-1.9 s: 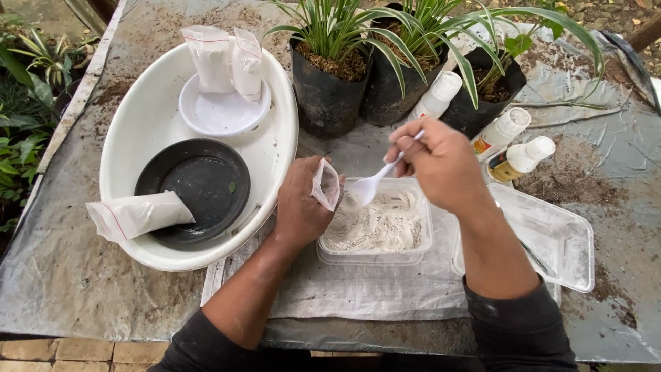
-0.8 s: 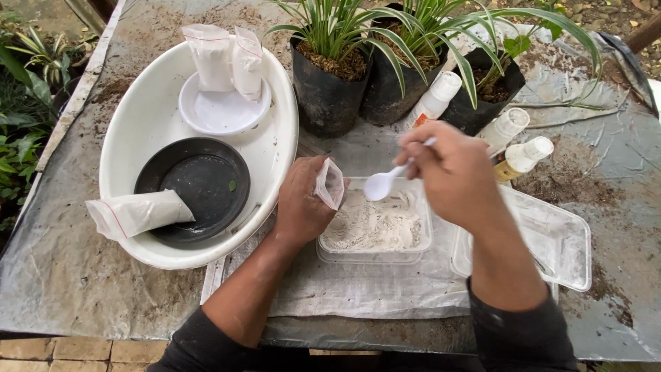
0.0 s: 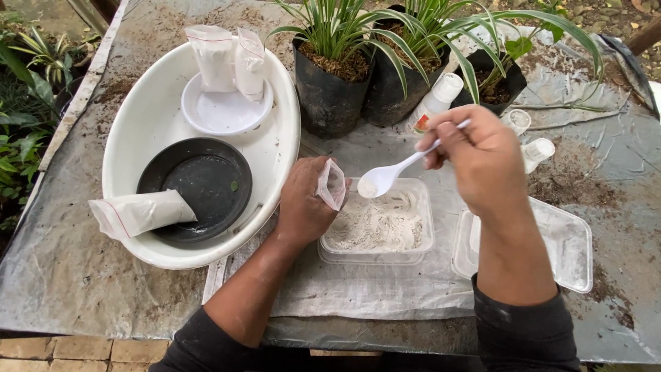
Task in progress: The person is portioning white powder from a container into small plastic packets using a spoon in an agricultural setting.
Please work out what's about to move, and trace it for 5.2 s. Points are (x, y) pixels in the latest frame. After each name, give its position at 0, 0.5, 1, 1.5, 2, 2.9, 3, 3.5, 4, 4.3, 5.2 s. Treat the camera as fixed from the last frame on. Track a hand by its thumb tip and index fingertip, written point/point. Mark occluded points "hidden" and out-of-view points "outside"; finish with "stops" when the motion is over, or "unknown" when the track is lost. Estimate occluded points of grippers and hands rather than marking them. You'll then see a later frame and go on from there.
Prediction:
white plastic spoon: (401, 166) (347, 181) (398, 172) (365, 181) (387, 168) (368, 177) (391, 174) (415, 192) (398, 197) (406, 195) (434, 186)
left hand: (347, 182)/(332, 161) (348, 187)/(334, 161) (346, 182)/(332, 163) (347, 183)/(332, 164) (347, 182)/(331, 159) (345, 185)/(332, 162) (344, 185)/(331, 163) (345, 180)/(331, 169) (360, 195)/(339, 159) (362, 200)/(343, 166) (362, 196)/(342, 174)
right hand: (443, 125)/(431, 126) (374, 179)/(359, 185) (422, 144)/(412, 146) (371, 159)/(363, 168) (416, 133)/(404, 135) (407, 170)/(392, 176) (437, 163)/(423, 168) (451, 179)/(441, 182) (428, 182)/(421, 183) (451, 178)/(443, 176) (496, 168)/(491, 164)

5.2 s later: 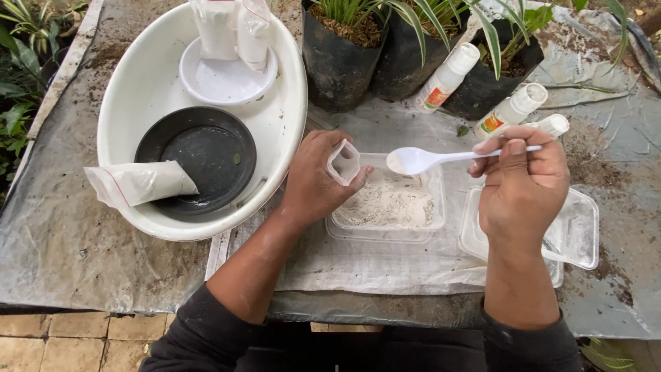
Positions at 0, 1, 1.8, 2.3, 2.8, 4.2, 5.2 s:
white plastic spoon: (445, 158) (422, 163) (386, 173) (406, 173) (396, 163) (377, 207) (371, 188)
left hand: (369, 170)/(349, 146) (362, 166)/(348, 136) (359, 158)/(336, 131) (360, 163)/(336, 134) (361, 173)/(346, 140) (357, 152)/(334, 138) (357, 153)/(335, 138)
right hand: (512, 138)/(506, 135) (481, 141)/(472, 139) (413, 161)/(405, 164) (456, 148)/(446, 143) (444, 168)/(436, 160) (409, 195)/(398, 195) (397, 187)/(384, 186)

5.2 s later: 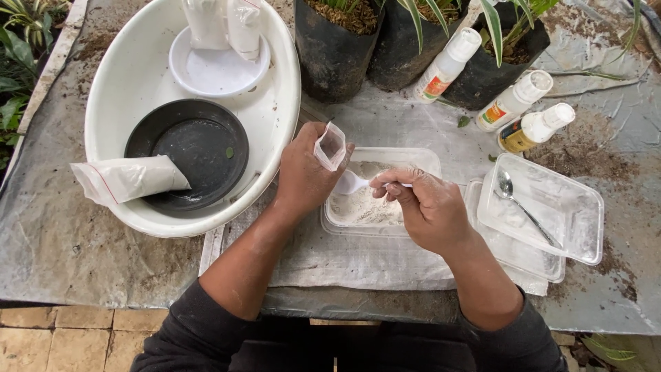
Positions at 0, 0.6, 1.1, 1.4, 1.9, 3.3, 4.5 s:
white plastic spoon: (365, 183) (375, 198) (374, 176) (375, 174) (387, 168) (417, 161) (362, 172)
small clear plastic packet: (330, 148) (329, 148) (330, 148) (332, 149) (331, 150) (334, 151) (343, 160)
left hand: (351, 145)/(329, 131) (351, 146)/(329, 131) (350, 145)/(328, 130) (350, 147)/(330, 133) (350, 147)/(330, 133) (354, 155)/(336, 133) (358, 174)/(347, 138)
right hand: (391, 181)/(378, 180) (402, 189)/(387, 189) (407, 175)/(395, 172) (400, 169)/(389, 169) (412, 163)/(400, 164) (484, 143)/(471, 132) (402, 191)/(380, 196)

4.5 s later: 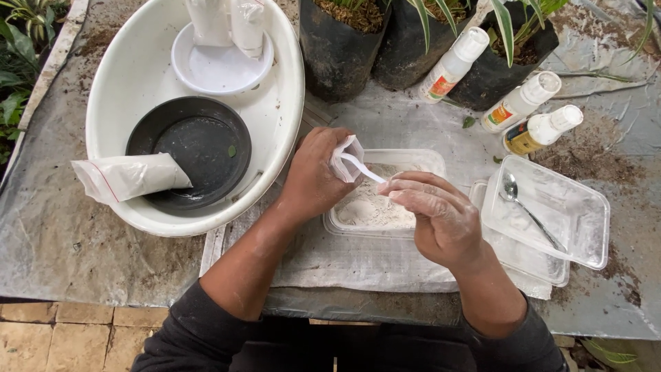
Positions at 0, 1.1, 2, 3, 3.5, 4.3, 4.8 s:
white plastic spoon: (368, 173) (414, 166) (377, 167) (406, 165) (395, 164) (386, 173) (420, 169)
small clear plastic packet: (347, 159) (342, 154) (346, 159) (336, 149) (344, 161) (341, 152) (347, 157)
left hand: (362, 174)/(352, 137) (359, 158)/(347, 136) (362, 169)/(353, 134) (360, 150)/(339, 131) (361, 168)/(351, 136) (360, 153)/(349, 126) (363, 166)/(353, 134)
right hand: (409, 192)/(386, 197) (463, 152)/(454, 140) (434, 185)/(416, 187) (461, 152)/(453, 141) (447, 174)/(429, 169) (418, 173)/(406, 169) (456, 155)/(446, 149)

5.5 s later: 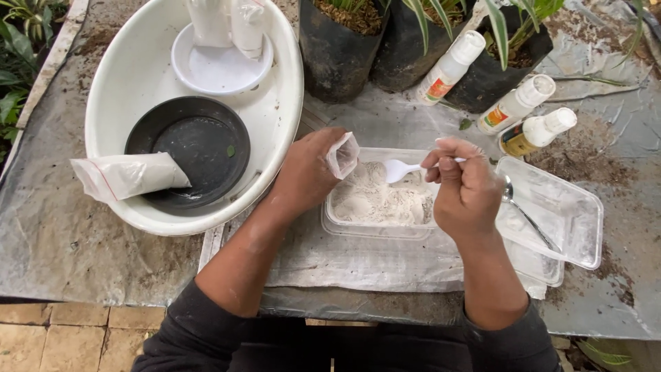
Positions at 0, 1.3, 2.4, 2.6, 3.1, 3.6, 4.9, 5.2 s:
white plastic spoon: (414, 167) (368, 170) (422, 166) (427, 163) (374, 170) (402, 172) (388, 165) (401, 169)
left hand: (355, 161)/(349, 132) (358, 173)/(359, 140) (359, 169)/(352, 140) (357, 170)/(352, 140) (361, 174)/(356, 140) (360, 169)/(351, 136) (359, 173)/(353, 138) (359, 167)/(350, 137)
right hand: (451, 154)/(441, 147) (412, 187)/(400, 188) (473, 146)/(469, 134) (489, 145)/(486, 131) (420, 185)/(408, 179) (445, 156)/(440, 148) (445, 180)/(436, 172) (445, 156)/(440, 150)

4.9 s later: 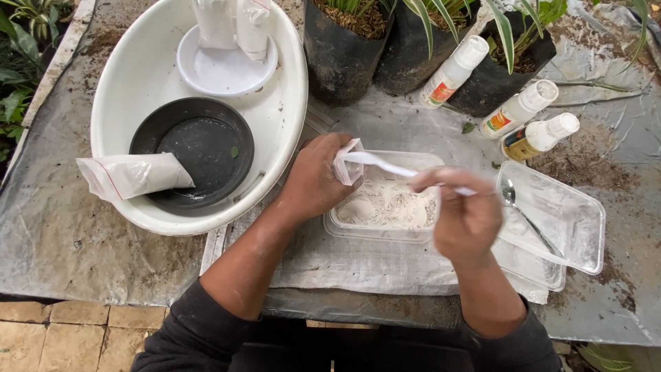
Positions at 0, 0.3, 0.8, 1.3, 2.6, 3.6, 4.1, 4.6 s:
white plastic spoon: (390, 167) (403, 172) (397, 171) (419, 163) (415, 169) (418, 159) (376, 171) (386, 173)
right hand: (447, 183)/(439, 176) (447, 159)/(442, 153) (431, 161)/(427, 153) (474, 150)/(473, 136) (446, 159)/(437, 157) (484, 155)/(483, 144) (425, 188)/(414, 188) (417, 169)/(408, 171)

